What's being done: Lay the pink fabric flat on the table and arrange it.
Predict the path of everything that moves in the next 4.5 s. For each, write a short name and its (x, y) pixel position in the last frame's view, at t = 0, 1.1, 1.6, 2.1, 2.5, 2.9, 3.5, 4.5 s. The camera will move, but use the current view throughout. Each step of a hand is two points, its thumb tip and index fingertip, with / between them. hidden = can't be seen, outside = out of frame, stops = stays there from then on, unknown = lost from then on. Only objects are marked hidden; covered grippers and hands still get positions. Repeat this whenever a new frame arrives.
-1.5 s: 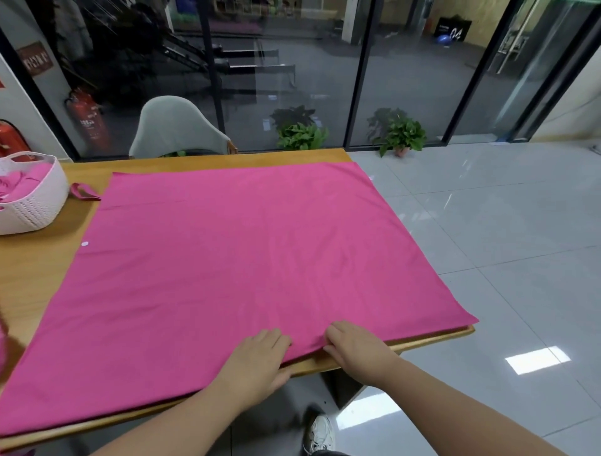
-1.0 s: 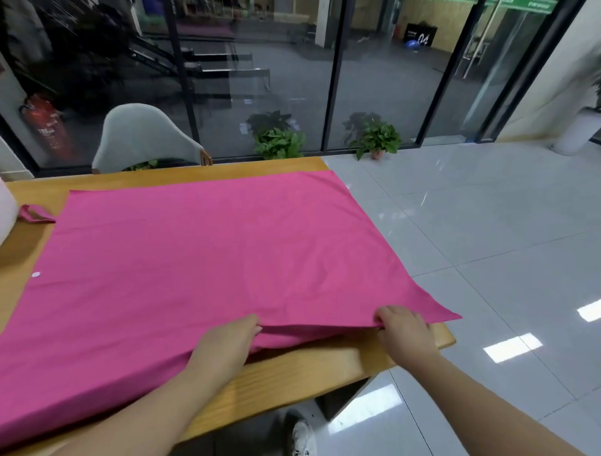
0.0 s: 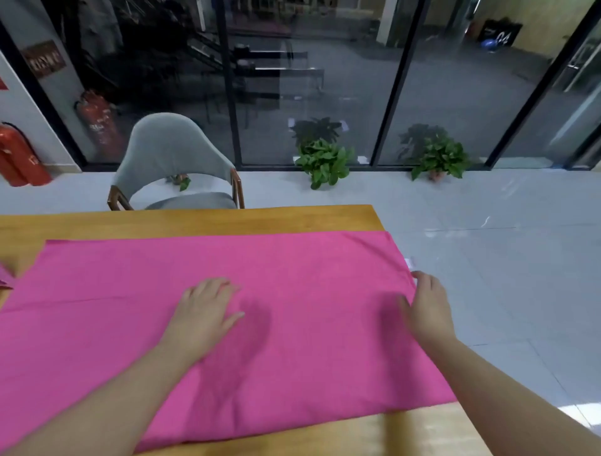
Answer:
pink fabric towel with loop strap: (230, 315) outside outside outside (254, 445) (259, 447) (258, 446) (264, 453)
left hand: (242, 313)/(235, 292) outside outside/(223, 427) (249, 450)/outside (252, 448)/(255, 449) (249, 452)/(260, 450) (247, 452)/(254, 454) (257, 443)/(246, 454)
right hand: (403, 295)/(413, 276) outside outside (455, 440)/(471, 431) (453, 354)/(454, 354) (439, 332)/(440, 342) (434, 334)/(429, 325) (407, 399)/(416, 388)

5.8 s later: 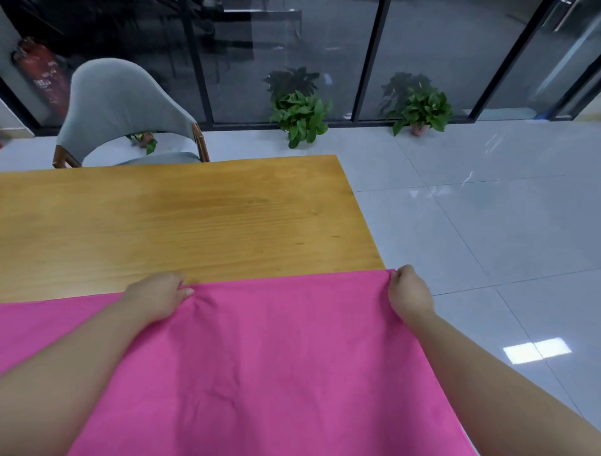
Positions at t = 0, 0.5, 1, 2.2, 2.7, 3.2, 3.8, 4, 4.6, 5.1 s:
pink fabric towel with loop strap: (230, 362) (172, 383) (113, 390) (75, 407) (73, 395) (53, 400) (25, 447) (35, 451) (85, 445) (115, 434)
left hand: (191, 286)/(177, 293) (133, 301)/(118, 301) (58, 338)/(18, 330) outside outside outside outside outside outside outside
right hand: (398, 271)/(398, 280) (256, 325)/(245, 312) (136, 294)/(144, 291) outside/(20, 312) outside/(8, 296) outside outside outside outside/(106, 419) outside/(233, 429)

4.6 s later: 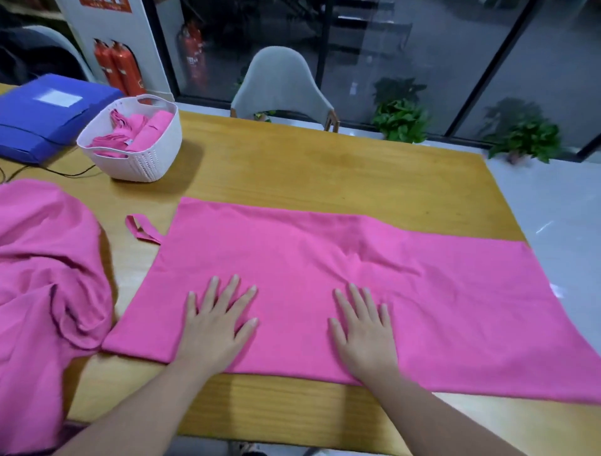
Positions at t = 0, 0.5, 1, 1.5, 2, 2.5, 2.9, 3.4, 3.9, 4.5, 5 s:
pink fabric towel with loop strap: (338, 291) (349, 294) (340, 287) (337, 283) (332, 282) (321, 275) (344, 270) (349, 275) (344, 274) (365, 279) (396, 287)
left hand: (255, 319)/(252, 285) (259, 292)/(246, 292) (295, 216)/(288, 199) (261, 204)/(251, 210) (241, 201)/(229, 209) (390, 231)/(380, 227) (419, 241)/(418, 221) (418, 242)/(415, 226) (417, 243)/(414, 227) (483, 271)/(478, 255) (511, 305)/(517, 280)
right hand: (335, 316)/(339, 285) (417, 328)/(420, 320) (393, 226)/(386, 216) (386, 217)/(396, 226) (406, 215)/(419, 228) (436, 234)/(419, 232) (473, 236)/(464, 240) (518, 243)/(531, 255) (517, 233)/(533, 250) (564, 289)/(570, 316) (589, 372)/outside

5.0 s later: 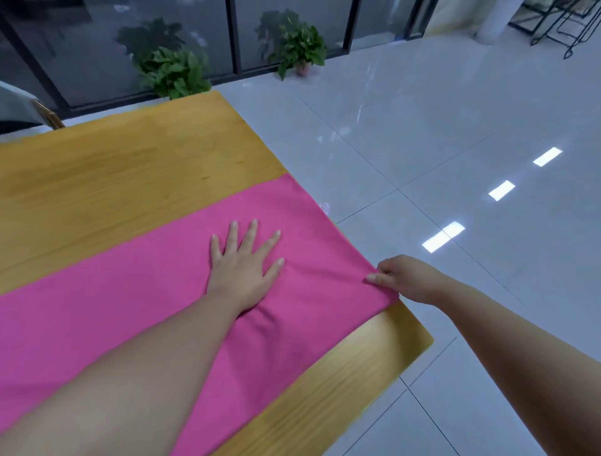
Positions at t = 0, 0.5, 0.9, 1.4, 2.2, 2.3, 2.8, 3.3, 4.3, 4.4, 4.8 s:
pink fabric towel with loop strap: (141, 334) (138, 345) (128, 358) (58, 412) outside outside outside outside (104, 357) (96, 359) (62, 383)
left hand: (282, 256)/(279, 225) (307, 324)/(294, 294) (308, 362)/(312, 336) outside/(239, 370) outside outside (130, 430)/outside outside (95, 316)/(67, 332) (83, 326)/(57, 332) outside
right hand: (362, 276)/(390, 286) (280, 287)/(276, 267) (377, 279)/(380, 255) (304, 405)/(284, 367) (317, 327)/(299, 323) (316, 322)/(296, 314) (354, 317)/(336, 309) (358, 282)/(373, 290) (322, 223)/(318, 221) (321, 217)/(319, 212) (175, 305)/(166, 296)

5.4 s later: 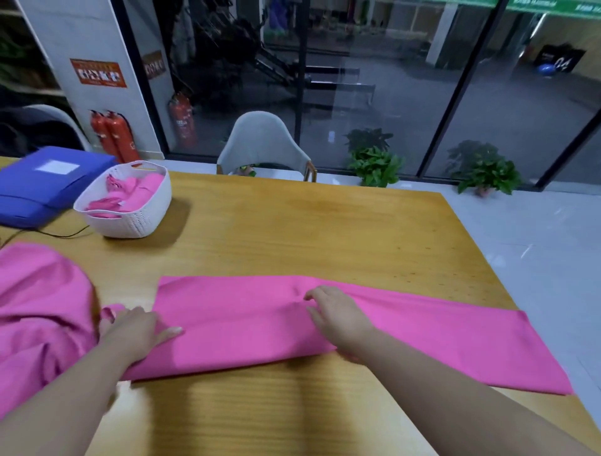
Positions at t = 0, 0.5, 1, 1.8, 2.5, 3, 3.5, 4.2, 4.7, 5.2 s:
pink fabric towel with loop strap: (324, 324) (302, 315) (284, 318) (277, 324) (283, 317) (298, 321) (304, 320) (310, 319) (318, 321) (322, 320)
left hand: (182, 326)/(159, 332) (151, 297)/(151, 305) (136, 297)/(144, 309) (146, 287)/(127, 294) (140, 283)/(145, 272) (245, 280)/(235, 282) (231, 277)/(224, 273) (309, 298)/(301, 279) (302, 277)/(293, 285) (297, 274)/(289, 279)
right hand: (307, 304)/(304, 293) (193, 306)/(203, 296) (197, 280)/(215, 280) (227, 283)/(238, 292) (269, 278)/(284, 288) (330, 296)/(338, 299) (336, 289)/(352, 285) (417, 297)/(415, 289) (427, 301)/(435, 299) (424, 293)/(434, 295)

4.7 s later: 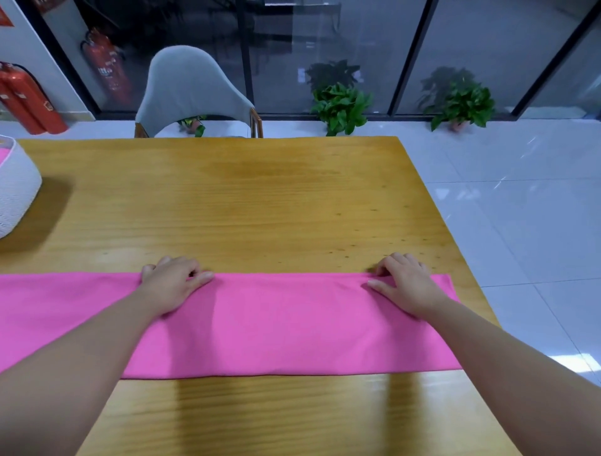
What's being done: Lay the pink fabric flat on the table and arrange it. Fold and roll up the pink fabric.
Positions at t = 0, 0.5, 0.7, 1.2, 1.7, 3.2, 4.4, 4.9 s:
pink fabric towel with loop strap: (230, 324) (235, 322) (233, 321) (225, 322) (215, 325) (104, 348) (104, 336) (124, 316)
left hand: (211, 270)/(198, 282) (207, 265)/(195, 274) (208, 268)/(196, 275) (302, 316)/(300, 301) (291, 310)/(289, 278) (12, 324)/(33, 332) outside (101, 348)/(119, 307)
right hand: (364, 281)/(376, 275) (361, 271)/(374, 272) (362, 270)/(382, 275) (373, 305)/(371, 285) (449, 351)/(487, 358) (82, 390)/(50, 343) (231, 367)/(217, 322) (219, 380)/(231, 329)

